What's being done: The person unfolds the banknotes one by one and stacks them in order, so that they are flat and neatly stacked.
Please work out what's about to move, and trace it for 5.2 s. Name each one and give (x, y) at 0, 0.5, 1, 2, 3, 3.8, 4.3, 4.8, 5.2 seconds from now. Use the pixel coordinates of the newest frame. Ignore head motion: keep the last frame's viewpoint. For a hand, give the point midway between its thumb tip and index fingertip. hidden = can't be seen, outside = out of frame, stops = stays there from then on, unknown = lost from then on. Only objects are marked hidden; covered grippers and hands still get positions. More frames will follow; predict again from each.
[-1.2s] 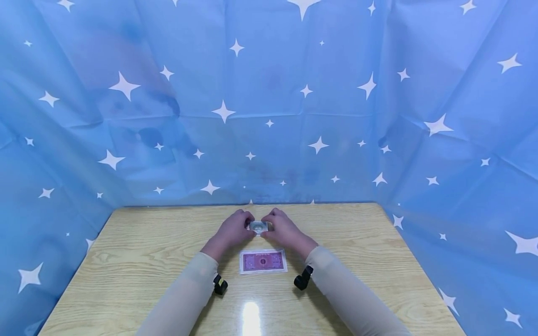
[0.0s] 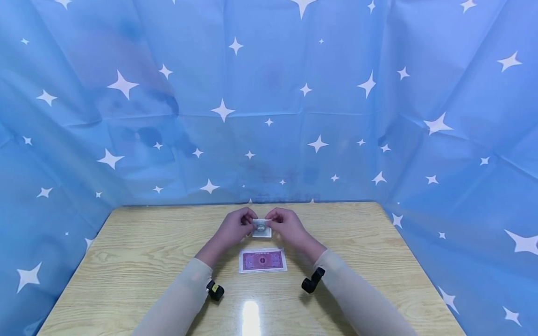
gray-green banknote: (261, 228) (262, 234) (263, 241) (266, 243) (263, 241) (265, 243) (264, 249) (264, 254) (264, 256)
left hand: (263, 224) (264, 230) (268, 237) (269, 238) (264, 236) (262, 236) (260, 242) (260, 248) (259, 250)
right hand: (272, 223) (272, 229) (274, 236) (277, 235) (284, 232) (286, 234) (284, 242) (283, 246) (282, 248)

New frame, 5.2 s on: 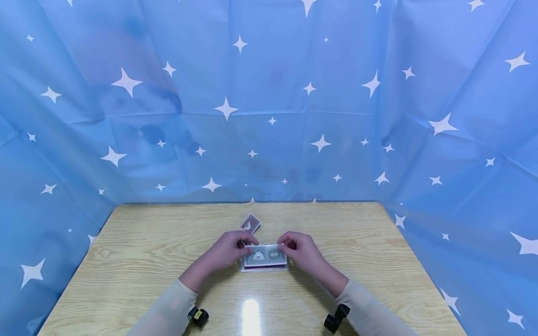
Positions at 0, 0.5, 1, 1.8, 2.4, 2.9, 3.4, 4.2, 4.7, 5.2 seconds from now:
left hand: (262, 249) (261, 251) (259, 253) (258, 254) (258, 250) (250, 233) (254, 226) (256, 227) (258, 226) (258, 222)
right hand: (284, 248) (283, 250) (283, 252) (283, 253) (283, 250) (272, 228) (258, 217) (259, 226) (261, 227) (263, 221)

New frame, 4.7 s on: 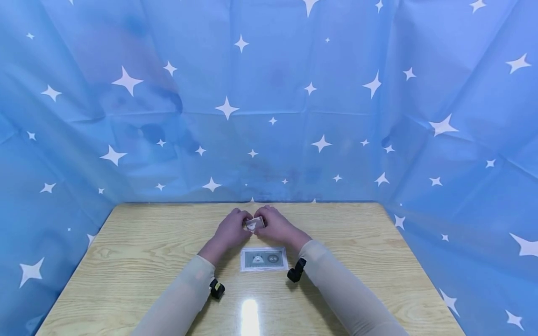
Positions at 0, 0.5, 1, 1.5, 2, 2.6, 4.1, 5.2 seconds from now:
pinkish-brown banknote: (255, 224) (256, 223) (259, 220) (260, 221) (260, 223) (263, 228) (263, 231) (261, 234)
right hand: (261, 227) (263, 221) (266, 216) (269, 215) (272, 221) (270, 219) (275, 226) (276, 230)

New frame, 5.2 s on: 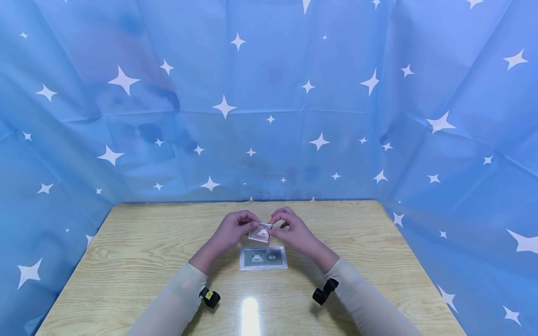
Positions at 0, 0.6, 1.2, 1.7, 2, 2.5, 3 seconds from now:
pinkish-brown banknote: (260, 232) (268, 233) (264, 237) (264, 245) (264, 250) (264, 254) (264, 257)
left hand: (265, 224) (263, 224) (260, 230) (260, 239) (261, 244) (261, 247) (260, 251)
right hand: (275, 229) (278, 228) (282, 232) (281, 239) (281, 244) (280, 249) (279, 251)

